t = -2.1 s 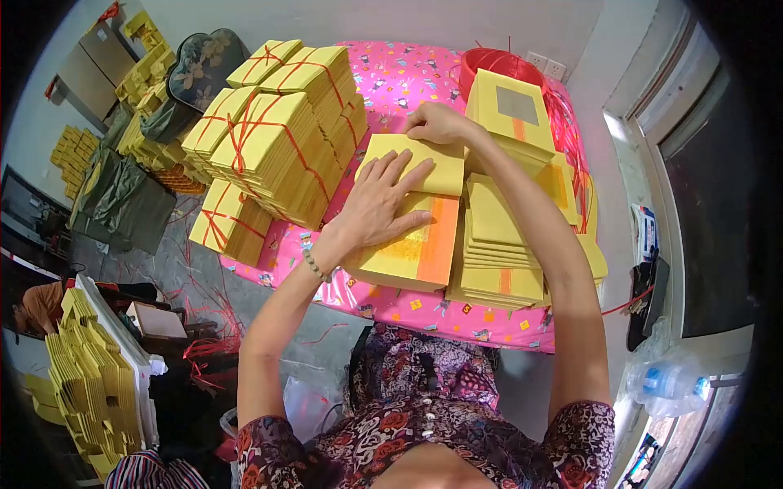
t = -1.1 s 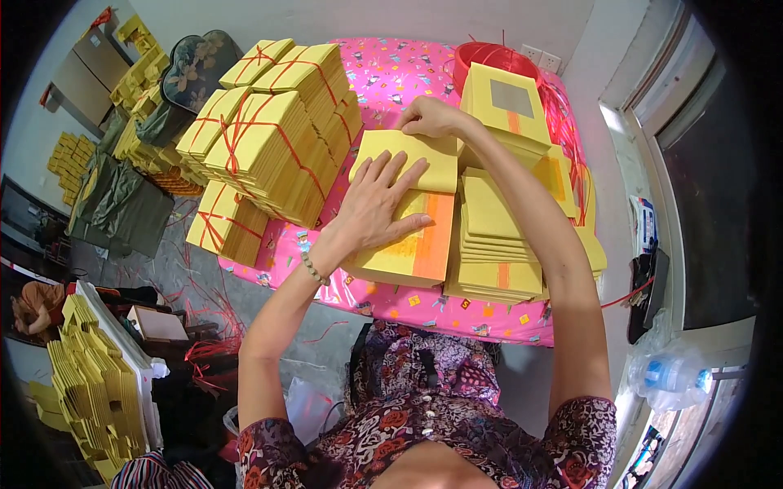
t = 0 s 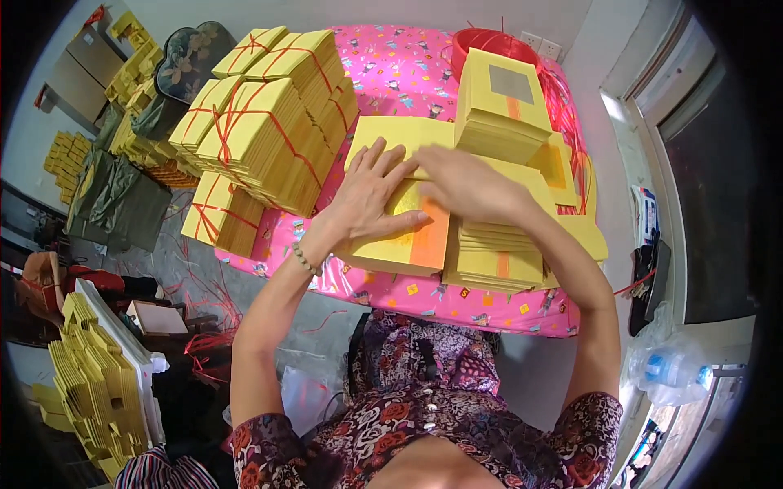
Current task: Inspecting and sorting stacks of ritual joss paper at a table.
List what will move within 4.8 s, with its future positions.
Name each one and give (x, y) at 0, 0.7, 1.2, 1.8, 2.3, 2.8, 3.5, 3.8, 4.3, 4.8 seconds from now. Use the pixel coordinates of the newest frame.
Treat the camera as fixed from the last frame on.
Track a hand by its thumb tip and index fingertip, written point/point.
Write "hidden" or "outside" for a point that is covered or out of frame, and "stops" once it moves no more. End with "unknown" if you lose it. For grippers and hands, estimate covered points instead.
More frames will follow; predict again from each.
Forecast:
sheaf of yellow gold-foil joss paper: (403, 144) (404, 148) (404, 146) (403, 146) (403, 137) (466, 138) (504, 189) (502, 191) stops
left hand: (425, 219)/(412, 159) (388, 208)/(392, 158) (391, 211)/(390, 158) (391, 202)/(387, 155) (378, 164)/(382, 137) (426, 161)/(453, 137) (473, 221)/(497, 205) (473, 224)/(492, 208) stops
right hand: (425, 187)/(420, 159) (417, 235)/(427, 169) (399, 227)/(406, 163) (415, 201)/(410, 162) (433, 165)/(427, 152) (511, 147)/(506, 137) (535, 201)/(542, 174) (533, 204)/(540, 175) (538, 205)/(552, 177) (513, 217)/(513, 188)

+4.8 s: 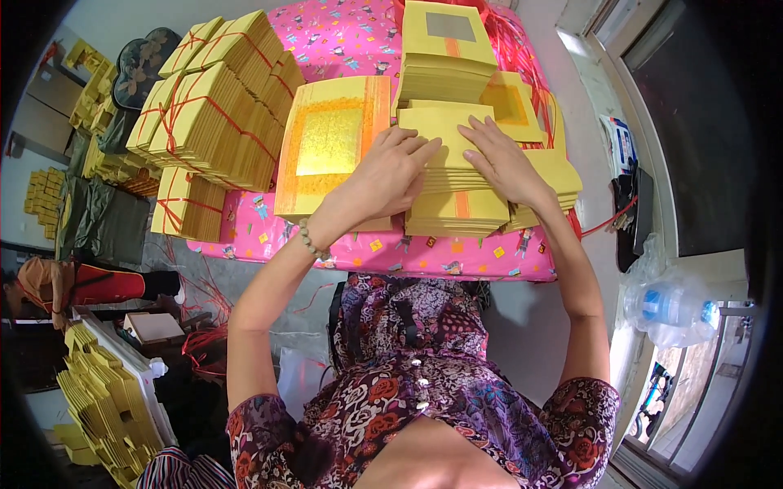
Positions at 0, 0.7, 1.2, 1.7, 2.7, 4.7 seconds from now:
sheaf of yellow gold-foil joss paper: (449, 137) (440, 124) stops
sheaf of yellow gold-foil joss paper: (334, 142) (334, 142) (334, 142) (334, 142) (325, 144) (319, 124)
left hand: (419, 171)/(437, 147) (392, 191)/(386, 134) unknown
right hand: (467, 155)/(465, 128) (497, 123)/(500, 105) (502, 126)/(504, 118) (500, 129)/(505, 118) (388, 209)/(395, 196) (367, 136)/(377, 132)

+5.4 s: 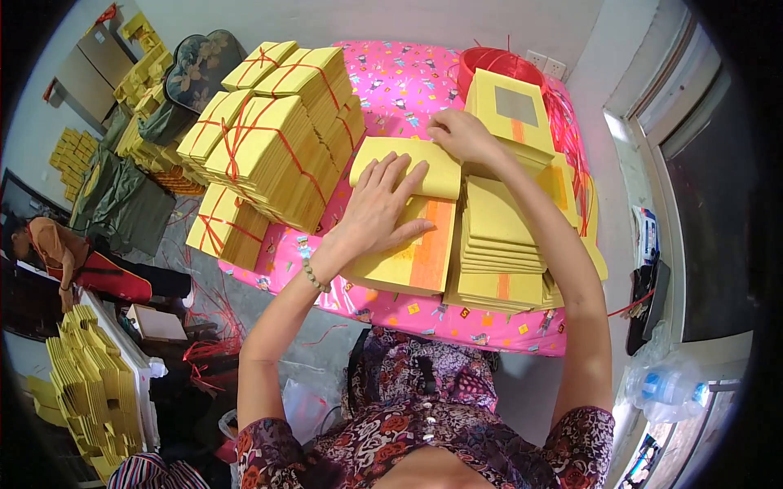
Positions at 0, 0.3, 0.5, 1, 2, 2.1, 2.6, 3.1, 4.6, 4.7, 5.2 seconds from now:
sheaf of yellow gold-foil joss paper: (410, 167) (409, 167) (410, 168) (409, 168) (407, 168) (406, 168) (407, 171) (407, 171) (408, 165) (408, 164) (418, 152)
left hand: (432, 222)/(422, 164) (432, 226)/(423, 166) (434, 227)/(425, 168) (430, 228)/(421, 170) (427, 227)/(419, 173) (428, 228)/(420, 174) (430, 235)/(420, 179) (430, 236)/(418, 181) (411, 204)/(401, 167) (408, 197)/(402, 167) (391, 179)/(410, 145)
right hand: (430, 130)/(434, 131) (405, 135)/(408, 141) (403, 134)/(407, 139) (406, 137)/(401, 139) (405, 136)/(395, 140) (405, 136)/(396, 140) (406, 141)/(397, 141) (419, 145)/(418, 136) (432, 198)/(439, 191) (432, 194)/(441, 189) (462, 156)/(455, 163)

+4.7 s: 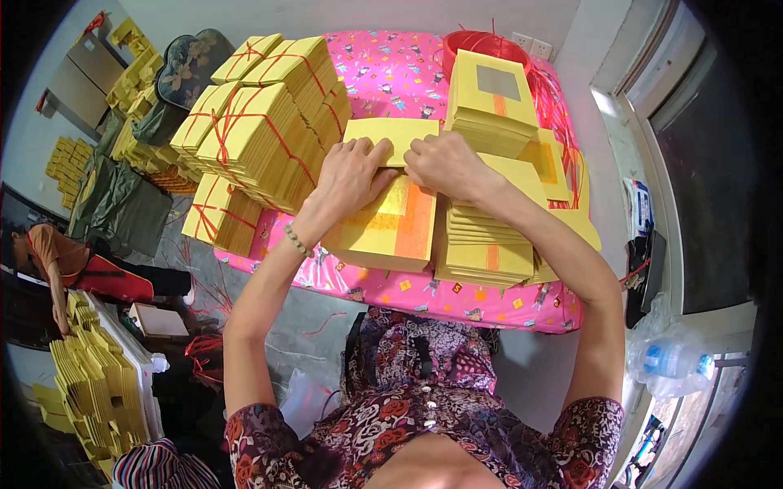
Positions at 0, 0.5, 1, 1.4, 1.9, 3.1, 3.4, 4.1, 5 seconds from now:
sheaf of yellow gold-foil joss paper: (391, 142) (400, 129) (442, 149) (464, 165) (493, 166) (488, 189) (489, 191) (483, 186) (483, 186)
left hand: (393, 174)/(385, 145) (375, 157)/(390, 122) (399, 166)/(375, 113) (414, 159)/(379, 103) (458, 148)/(437, 109) (464, 175)/(462, 137) (466, 177)/(464, 136) (391, 231)/(394, 193) (370, 256)/(379, 215)
right hand: (417, 170)/(425, 164) (441, 129)/(437, 138) (489, 173)/(484, 154) (507, 185)/(504, 164) (527, 172)/(529, 161) (490, 197)/(504, 161) unknown

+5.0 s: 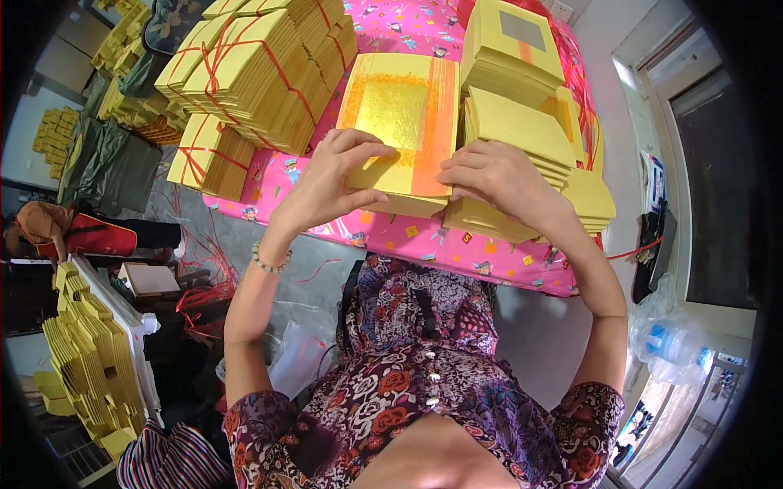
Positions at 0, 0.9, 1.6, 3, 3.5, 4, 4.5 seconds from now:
left hand: (378, 197)/(390, 152) (392, 189)/(390, 155) (377, 160)/(379, 150) (380, 163)/(375, 157) (381, 164)/(375, 157) (381, 165)/(375, 157) (376, 161)/(372, 158)
right hand: (457, 192)/(452, 180) (450, 169)/(457, 159) (438, 208)/(456, 180) (439, 180)/(448, 183) (441, 186)/(451, 185) (439, 179)/(450, 176) (438, 166)/(450, 163)

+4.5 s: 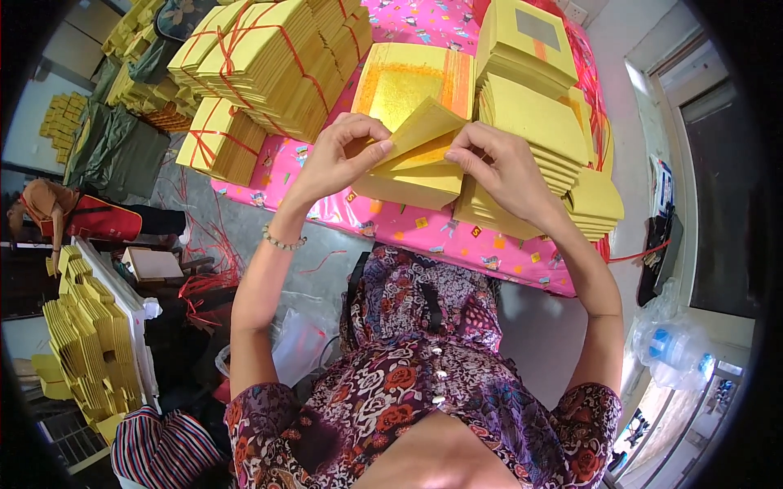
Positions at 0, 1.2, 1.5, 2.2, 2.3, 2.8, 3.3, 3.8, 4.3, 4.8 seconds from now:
left hand: (390, 149)/(386, 146) (399, 169)/(393, 157) (397, 167)/(390, 159) (396, 175)/(393, 169) stops
right hand: (452, 156)/(464, 155) (449, 173)/(452, 165) (449, 176)/(446, 165) (447, 180)/(455, 177) (447, 180)/(456, 176) (450, 184)/(454, 171) (450, 183)/(453, 169) stops

